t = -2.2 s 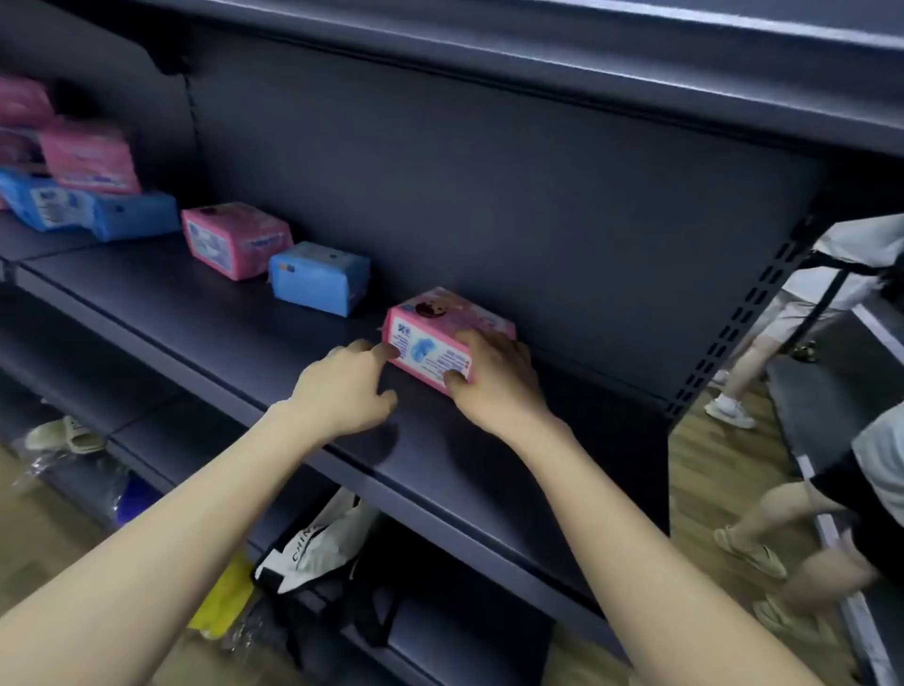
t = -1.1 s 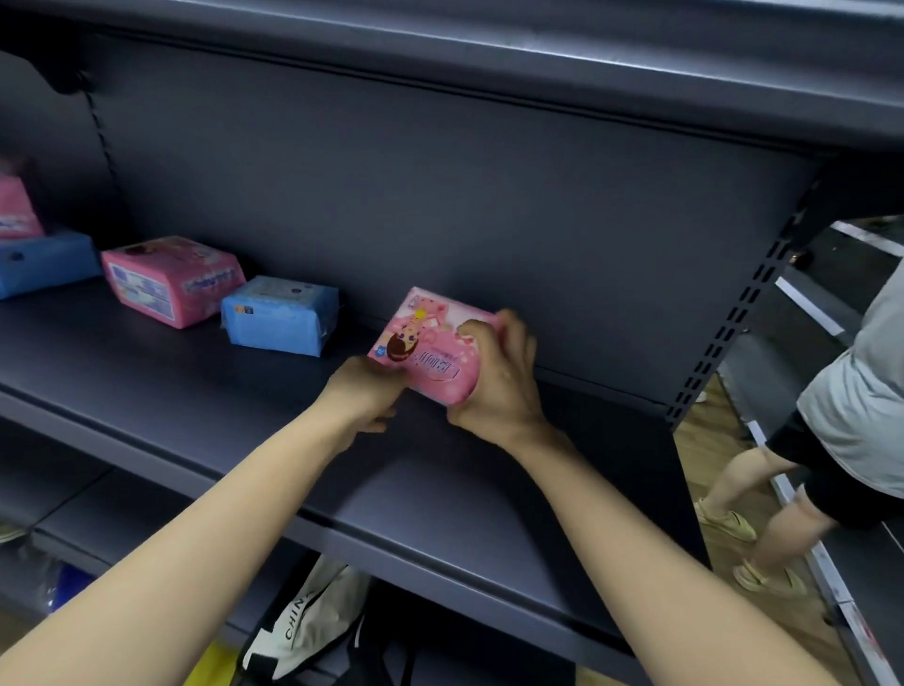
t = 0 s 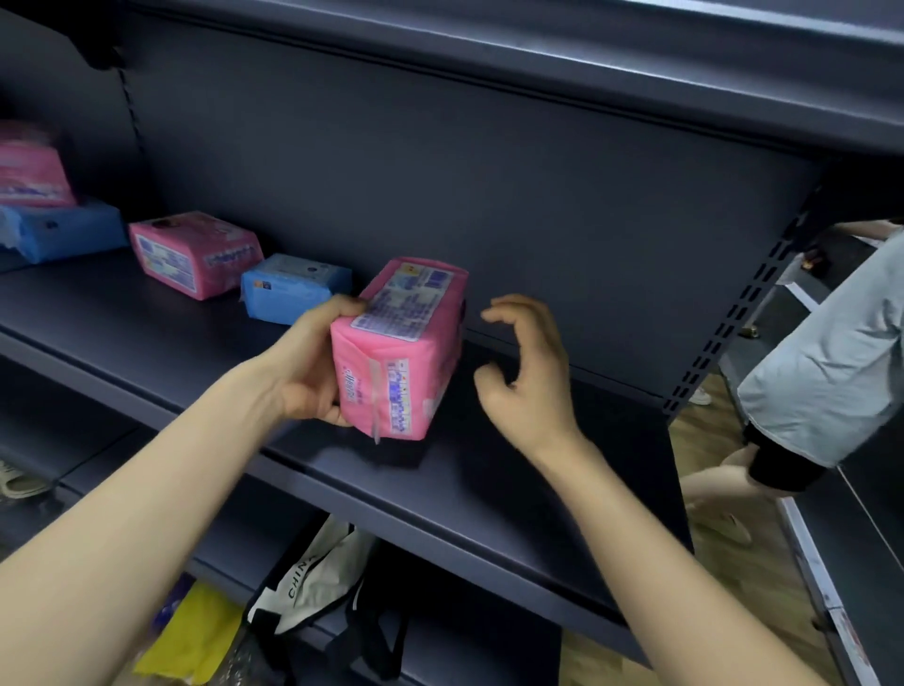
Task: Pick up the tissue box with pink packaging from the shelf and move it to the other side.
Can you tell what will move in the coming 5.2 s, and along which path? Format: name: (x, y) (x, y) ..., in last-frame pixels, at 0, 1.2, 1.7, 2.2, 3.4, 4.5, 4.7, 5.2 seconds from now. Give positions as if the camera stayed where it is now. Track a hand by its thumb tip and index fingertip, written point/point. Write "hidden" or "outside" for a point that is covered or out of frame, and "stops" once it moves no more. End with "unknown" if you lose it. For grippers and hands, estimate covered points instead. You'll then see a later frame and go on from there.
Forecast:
pink tissue pack: (401, 347) (295, 402) outside outside outside outside outside outside
left hand: (369, 311)/(394, 348) (273, 446)/(224, 365) outside outside outside outside outside outside
right hand: (490, 359)/(477, 313) (336, 406)/(327, 321) (50, 535)/(1, 436) outside outside outside outside outside

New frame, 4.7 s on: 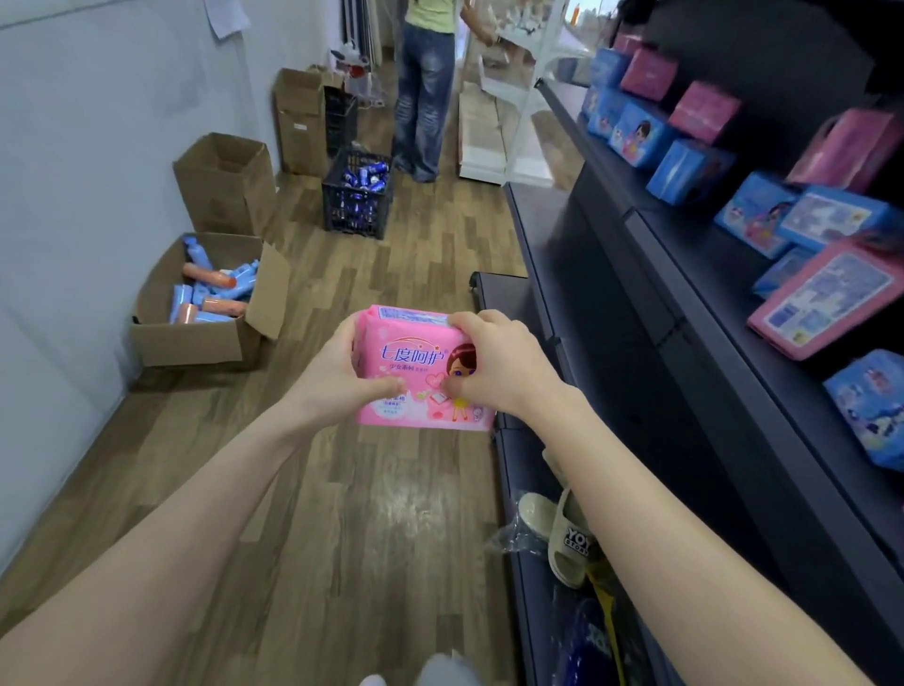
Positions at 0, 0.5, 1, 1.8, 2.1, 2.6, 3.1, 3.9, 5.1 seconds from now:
pink tissue pack: (424, 369) (434, 315) (455, 257) (448, 209) (447, 190) (459, 180) (473, 155) (514, 136) (587, 132)
left hand: (401, 384)/(390, 318) (433, 298)/(414, 249) (462, 217)/(453, 179) (444, 153)/(440, 124) (438, 134)/(435, 105) (451, 123)/(449, 97) (473, 100)/(471, 77) (499, 82)/(504, 54) (552, 75)/(566, 49)
right hand: (439, 377)/(447, 321) (457, 286)/(459, 251) (488, 209)/(488, 181) (464, 147)/(466, 129) (457, 127)/(461, 109) (469, 115)/(472, 102) (487, 96)/(491, 83) (514, 83)/(523, 70) (565, 71)/(580, 56)

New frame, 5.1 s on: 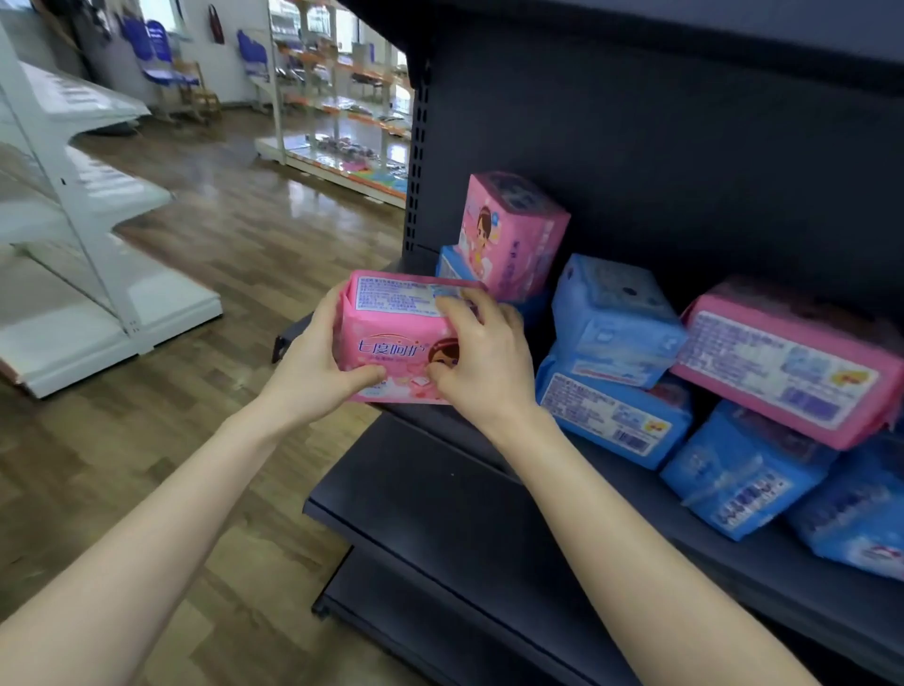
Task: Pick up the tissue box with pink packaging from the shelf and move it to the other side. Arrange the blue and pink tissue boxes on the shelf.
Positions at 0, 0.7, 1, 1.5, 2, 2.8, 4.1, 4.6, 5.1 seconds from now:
pink tissue pack: (410, 337) (398, 311) (400, 301) (386, 284) stops
blue tissue pack: (463, 272) (463, 272) (463, 272) (463, 272) (463, 272) (463, 272) (463, 272) (463, 272) (500, 299)
blue tissue pack: (616, 320) (616, 320) (616, 320) (616, 320) (613, 309) (698, 335) (816, 377) (830, 383) (830, 383)
blue tissue pack: (610, 410) (610, 410) (610, 410) (610, 410) (629, 411) (640, 422) (739, 458) (766, 462) (766, 462)
left hand: (383, 370)/(364, 281) (371, 326)/(351, 255) (365, 307)/(354, 241) (402, 272)/(404, 209) (526, 309)/(553, 279) (660, 372)/(645, 306) (759, 425)/(760, 357) (571, 314)/(550, 269) (519, 315)/(485, 251)
right hand: (440, 359)/(441, 296) (408, 312)/(414, 261) (402, 296)/(411, 250) (438, 291)/(453, 262) (550, 314)/(563, 289) (663, 379)/(670, 310) (770, 433)/(782, 349) (595, 332)/(615, 281) (506, 314)/(527, 277)

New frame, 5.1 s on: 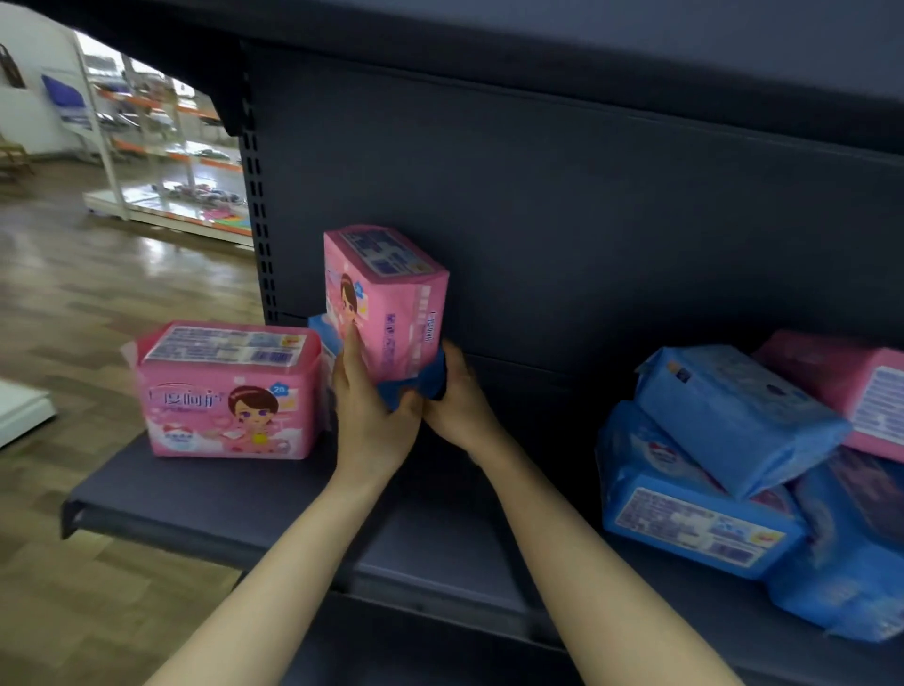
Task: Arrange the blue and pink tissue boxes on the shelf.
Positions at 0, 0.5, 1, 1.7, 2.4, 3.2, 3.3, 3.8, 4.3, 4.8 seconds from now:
pink tissue pack: (229, 390) (229, 390) (229, 390) (229, 390) (229, 390) (229, 390) (229, 390) (229, 390) (240, 381) (251, 387)
pink tissue pack: (386, 298) (406, 306) (409, 304) (430, 290) (520, 317) (602, 327) stops
blue tissue pack: (388, 375) (398, 380) (394, 375) (391, 369) (479, 395) (528, 381) (521, 373) (555, 397) stops
left hand: (414, 393)/(358, 323) (422, 398)/(374, 324) (436, 380)/(368, 312) (400, 350)/(352, 322) (468, 377)/(438, 350) (563, 429)/(516, 366) (549, 410)/(521, 365) (389, 432)/(392, 369) (246, 426)/(255, 360) (216, 400)/(176, 320)
right hand: (398, 394)/(416, 342) (405, 397)/(430, 346) (412, 413)/(433, 386) (396, 339)/(399, 286) (484, 356)/(485, 302) (545, 381)/(547, 331) (520, 381)/(519, 332) (404, 414)/(402, 348) (281, 406)/(282, 332) (249, 396)/(262, 333)

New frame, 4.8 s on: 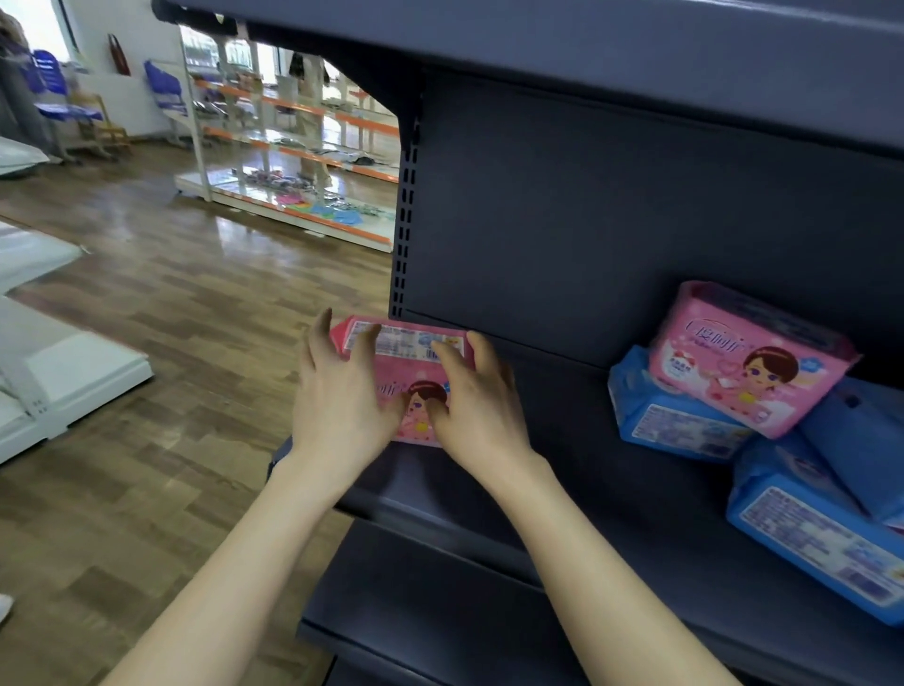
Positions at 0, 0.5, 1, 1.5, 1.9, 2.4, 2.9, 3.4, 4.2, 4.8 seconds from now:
pink tissue pack: (400, 379) (410, 375) (480, 364) (524, 337) (530, 342) (521, 338) (522, 338) (521, 337) (527, 346) (527, 346)
pink tissue pack: (750, 356) (750, 356) (750, 356) (750, 356) (750, 356) (750, 356) (750, 356) (750, 356) (737, 342) (722, 350)
left hand: (398, 391)/(368, 318) (405, 383)/(380, 317) (471, 374)/(470, 321) (514, 342)/(522, 293) (525, 348)/(531, 305) (517, 347)/(522, 300) (516, 349)/(521, 303) (513, 349)/(522, 300) (707, 370)/(723, 313) (726, 378)/(718, 291)
right hand: (428, 391)/(436, 335) (421, 380)/(434, 336) (488, 376)/(493, 326) (534, 345)/(537, 300) (544, 350)/(543, 307) (543, 351)/(537, 305) (543, 350)/(539, 305) (561, 367)/(561, 315) (746, 361)/(756, 305) (774, 374)/(791, 323)

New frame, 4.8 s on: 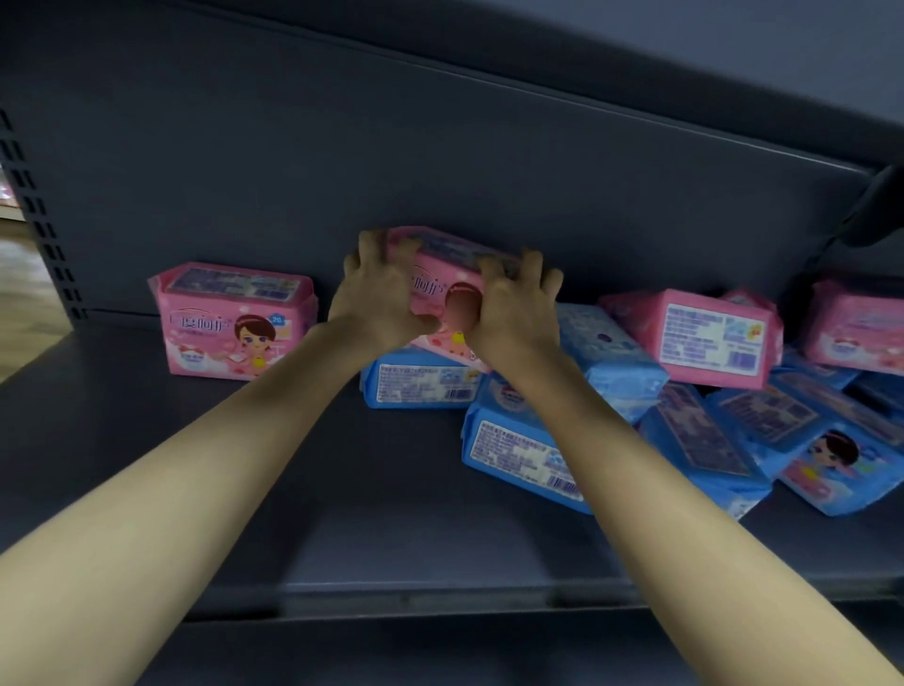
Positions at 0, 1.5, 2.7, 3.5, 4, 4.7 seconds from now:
pink tissue pack: (449, 294) (391, 275) (217, 232) (223, 236) (220, 237) (203, 232)
left hand: (437, 322)/(417, 233) (383, 295)/(342, 217) (200, 245)/(163, 170) (188, 241)/(180, 164) (200, 250)/(182, 158) (193, 276)/(125, 155)
right hand: (474, 310)/(482, 256) (404, 292)/(400, 230) (245, 245)/(235, 174) (253, 242)/(246, 187) (254, 241)/(246, 190) (269, 274)/(276, 177)

